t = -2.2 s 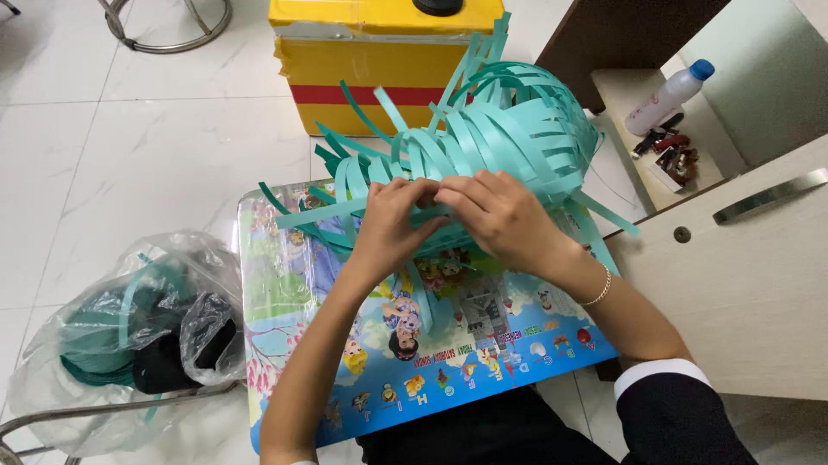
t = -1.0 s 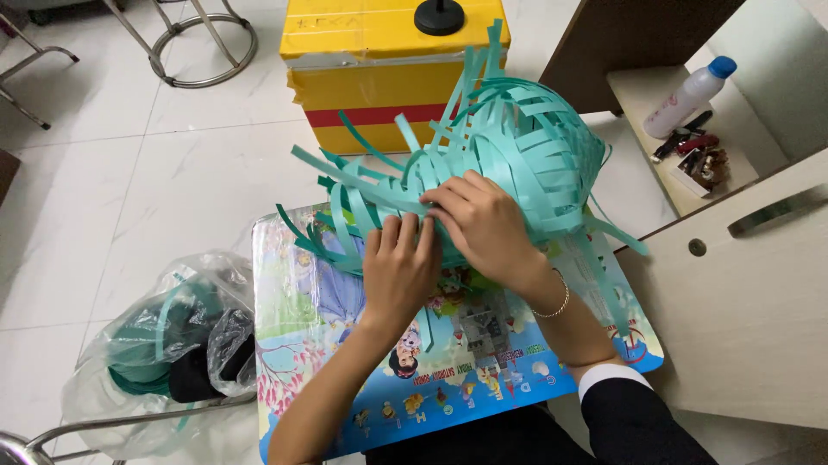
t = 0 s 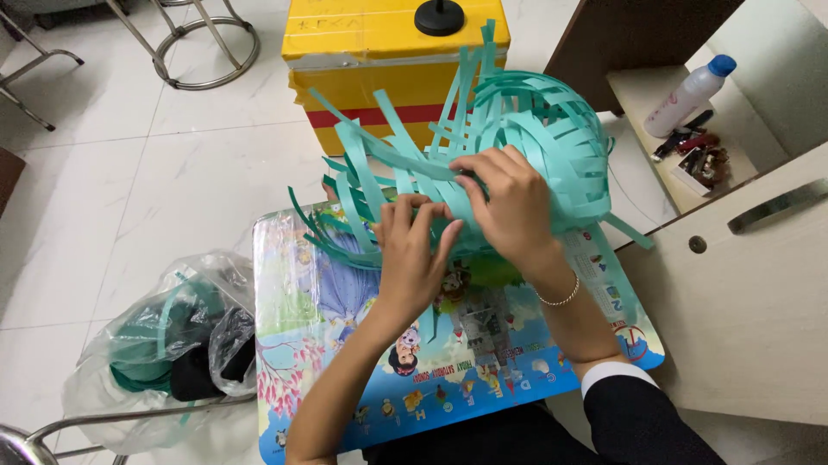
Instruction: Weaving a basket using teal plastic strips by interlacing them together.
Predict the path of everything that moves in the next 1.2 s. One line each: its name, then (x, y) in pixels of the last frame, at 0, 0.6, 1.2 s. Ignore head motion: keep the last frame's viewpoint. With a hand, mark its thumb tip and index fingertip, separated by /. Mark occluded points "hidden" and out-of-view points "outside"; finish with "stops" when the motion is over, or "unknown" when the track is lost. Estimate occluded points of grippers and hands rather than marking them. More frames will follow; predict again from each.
left hand: (461, 218)/(447, 223) (461, 216)/(444, 225) (483, 230)/(457, 238)
right hand: (458, 176)/(453, 167) (441, 186)/(438, 182) (450, 176)/(448, 171)

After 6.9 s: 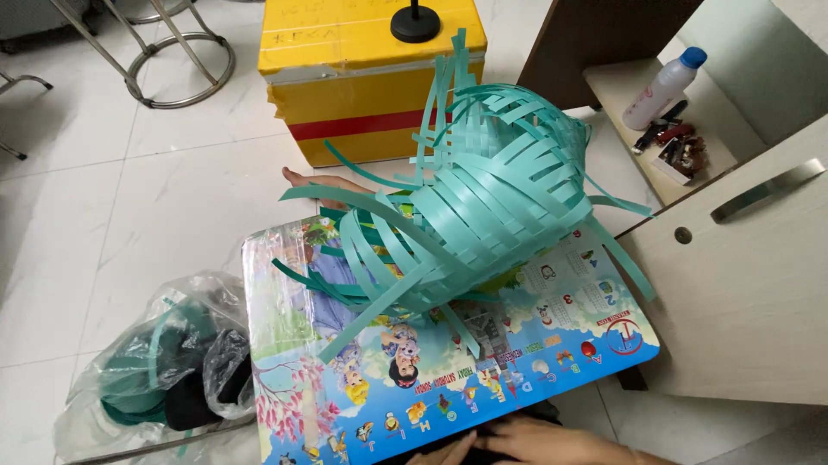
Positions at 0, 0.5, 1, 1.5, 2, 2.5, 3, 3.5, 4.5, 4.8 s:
teal woven plastic-strip basket: (476, 207) (476, 207) (472, 200) (468, 191) stops
right hand: outside/(480, 447) (499, 300)/(477, 271) (479, 246)/(451, 227) (431, 255)/(411, 241) (469, 225)/(462, 220) (550, 197)/(538, 194) (448, 286)/(415, 272) (514, 248)/(479, 236) (504, 218)/(494, 205) (470, 249)/(455, 250)

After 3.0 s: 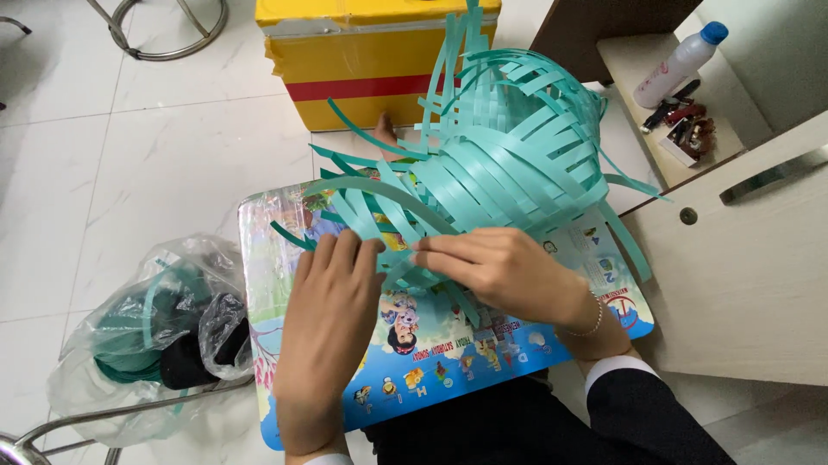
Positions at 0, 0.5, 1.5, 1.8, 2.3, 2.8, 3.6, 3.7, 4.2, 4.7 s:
teal woven plastic-strip basket: (476, 174) (478, 175) (472, 175) (474, 171) (473, 170) (469, 166) (473, 163) (472, 160) (486, 150) (488, 145)
left hand: (383, 278)/(374, 250) (405, 272)/(397, 244) (416, 214)/(398, 214) (424, 204)/(400, 202) (422, 208)/(396, 209) (409, 214)/(397, 210) (391, 247)/(375, 257) (415, 310)/(396, 322) (442, 191)/(421, 165) (456, 191)/(440, 196)
right hand: (448, 268)/(415, 252) (519, 231)/(484, 216) (511, 199)/(502, 184) (473, 230)/(458, 231) (446, 219)/(433, 223) (448, 215)/(435, 209) (426, 219)/(418, 194) (425, 214)/(418, 194) (436, 182)/(438, 172) (446, 163)/(452, 159)

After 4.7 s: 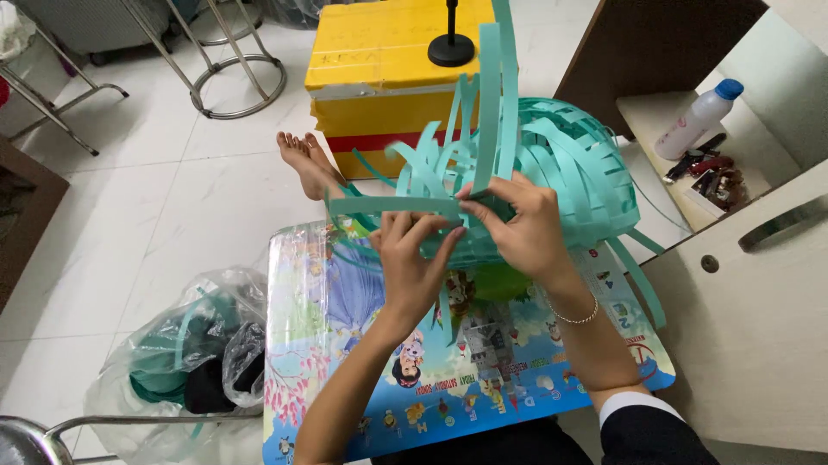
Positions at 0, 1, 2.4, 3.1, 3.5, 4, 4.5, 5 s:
teal woven plastic-strip basket: (498, 191) (499, 198) (497, 191) (471, 201) (462, 203) (457, 214) (455, 217) (459, 225)
left hand: (465, 225)/(452, 229) (460, 223)/(452, 221) (417, 228)/(417, 219) (375, 223)/(378, 217) (376, 219)/(373, 210) (473, 259)/(460, 249) (473, 236)/(466, 194) (488, 248)/(490, 232)
right hand: (456, 201)/(461, 198) (475, 218)/(474, 213) (604, 169)/(581, 165) (554, 236)/(555, 224) (566, 219)/(571, 219) (564, 190)/(562, 207) (582, 213)/(576, 216) (551, 233)/(550, 233)

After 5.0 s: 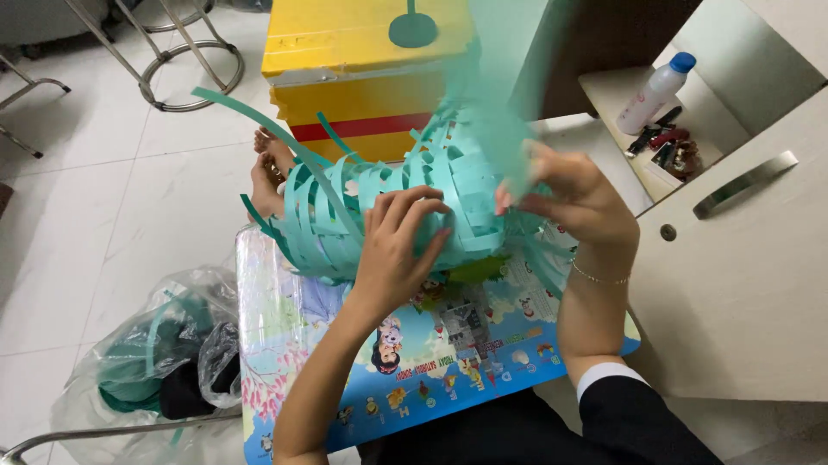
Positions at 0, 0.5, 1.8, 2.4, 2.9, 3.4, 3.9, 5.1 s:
left hand: (448, 226)/(448, 209) (445, 221)/(426, 199) (435, 233)/(406, 218) (442, 217)/(432, 222) (429, 213)/(427, 208) (433, 214)/(429, 210) (431, 216)/(425, 211) (419, 223)/(410, 217)
right hand: (508, 206)/(507, 206) (452, 196)/(450, 199) (456, 207)/(468, 189) (438, 221)/(438, 164) (484, 204)/(478, 180) (465, 249)/(456, 221) (421, 233)/(423, 168) (420, 220)/(423, 185)

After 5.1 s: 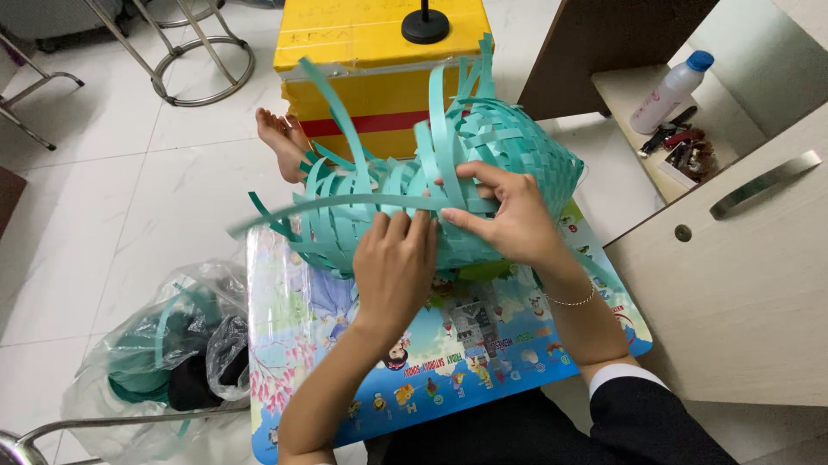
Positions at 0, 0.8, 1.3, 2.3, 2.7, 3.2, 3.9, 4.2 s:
left hand: (433, 218)/(424, 212) (438, 213)/(429, 194) (439, 233)/(433, 225) (440, 209)/(436, 208) (435, 205)/(435, 208) (429, 198)/(425, 208) (430, 216)/(434, 214) (431, 221)/(437, 213)
right hand: (435, 215)/(438, 180) (444, 199)/(453, 193) (452, 189)/(469, 196) (464, 190)/(472, 193) (476, 183)/(479, 173) (486, 236)/(472, 196) (496, 180)/(489, 185) (475, 198)/(494, 211)

